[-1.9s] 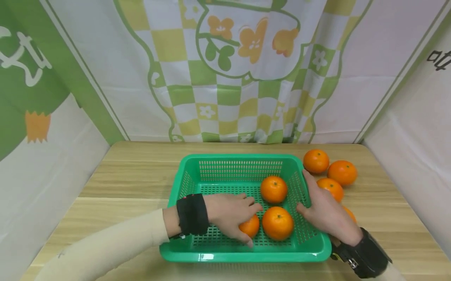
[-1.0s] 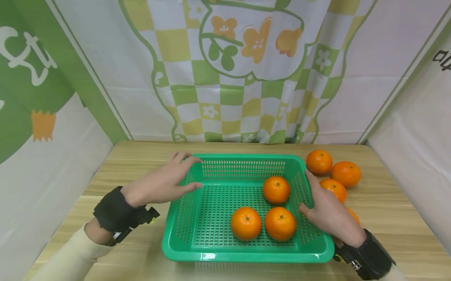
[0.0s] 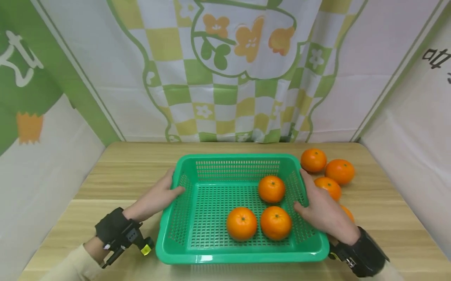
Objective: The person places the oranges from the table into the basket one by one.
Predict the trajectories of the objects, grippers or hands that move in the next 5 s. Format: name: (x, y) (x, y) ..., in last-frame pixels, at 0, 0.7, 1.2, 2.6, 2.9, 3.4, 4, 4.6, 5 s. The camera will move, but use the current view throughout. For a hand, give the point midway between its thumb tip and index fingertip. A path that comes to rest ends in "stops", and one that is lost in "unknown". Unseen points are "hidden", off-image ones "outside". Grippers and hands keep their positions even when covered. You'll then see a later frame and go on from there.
orange: (313, 161) (313, 161) (313, 161) (313, 161) (313, 161) (312, 161) (311, 163) (314, 153) (311, 149)
right hand: (289, 183) (285, 181) (298, 173) (302, 150) (301, 152) (296, 158) (296, 164) (298, 156) (294, 151)

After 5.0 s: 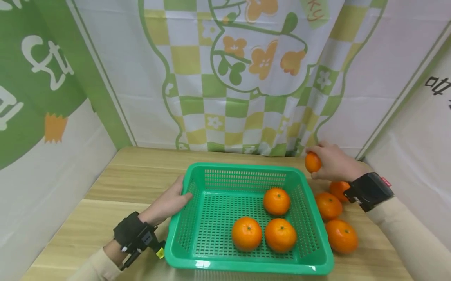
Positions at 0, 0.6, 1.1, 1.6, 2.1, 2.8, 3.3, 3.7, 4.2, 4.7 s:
orange: (316, 162) (274, 174) (224, 214) (211, 240) stops
orange: (341, 190) (341, 190) (341, 190) (341, 190) (341, 190) (341, 190) (341, 190) (341, 190) (338, 187) (342, 176)
right hand: (300, 164) (257, 178) (212, 221) (199, 246) (202, 241) (267, 152) (318, 154) (321, 169) (320, 187) (322, 177)

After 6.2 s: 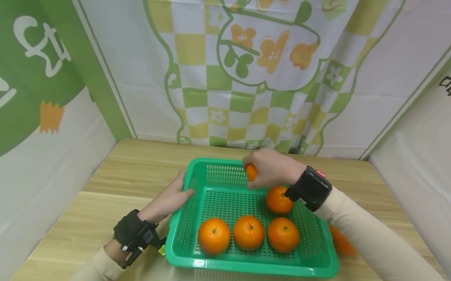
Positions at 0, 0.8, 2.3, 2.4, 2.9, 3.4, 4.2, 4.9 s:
orange: (257, 172) (218, 199) stops
orange: (332, 205) (332, 205) (332, 205) (332, 205) (332, 205) (332, 205) (330, 204) (335, 194)
right hand: (241, 179) (200, 198) (264, 160) (274, 159) (314, 164) (315, 194) (308, 208) (316, 198)

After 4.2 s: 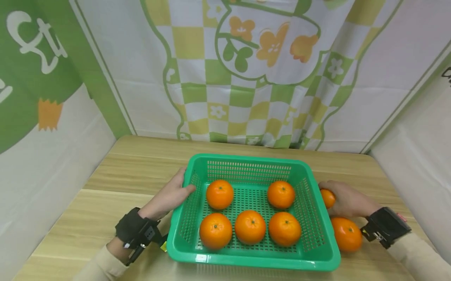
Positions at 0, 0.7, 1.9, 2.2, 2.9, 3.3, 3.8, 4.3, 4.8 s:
orange: (330, 199) (336, 189) (312, 166) (300, 168) (266, 175) (251, 192) (247, 195) stops
right hand: (308, 204) (317, 193) (291, 172) (281, 173) (249, 182) (237, 198) (233, 200) (228, 201) (234, 186)

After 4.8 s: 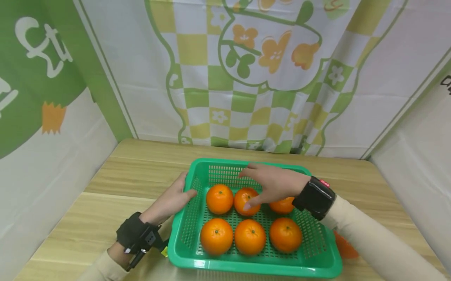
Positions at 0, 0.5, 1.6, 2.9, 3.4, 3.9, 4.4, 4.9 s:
orange: (345, 244) (345, 244) (344, 235) (348, 224) (355, 207) (329, 198) (288, 203) (267, 211)
right hand: (235, 190) (283, 178) (318, 236) (325, 227) (331, 208) (307, 201) (269, 209) (252, 212)

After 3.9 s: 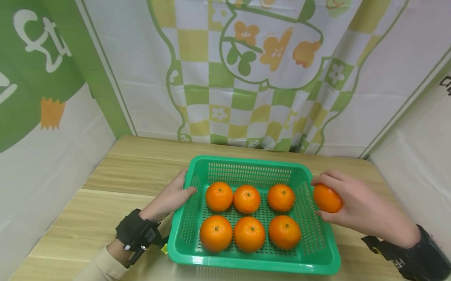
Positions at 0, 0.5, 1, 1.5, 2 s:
orange: (328, 197) (287, 202) (267, 209) (265, 215) (266, 214)
right hand: (305, 199) (268, 207) (251, 210) stops

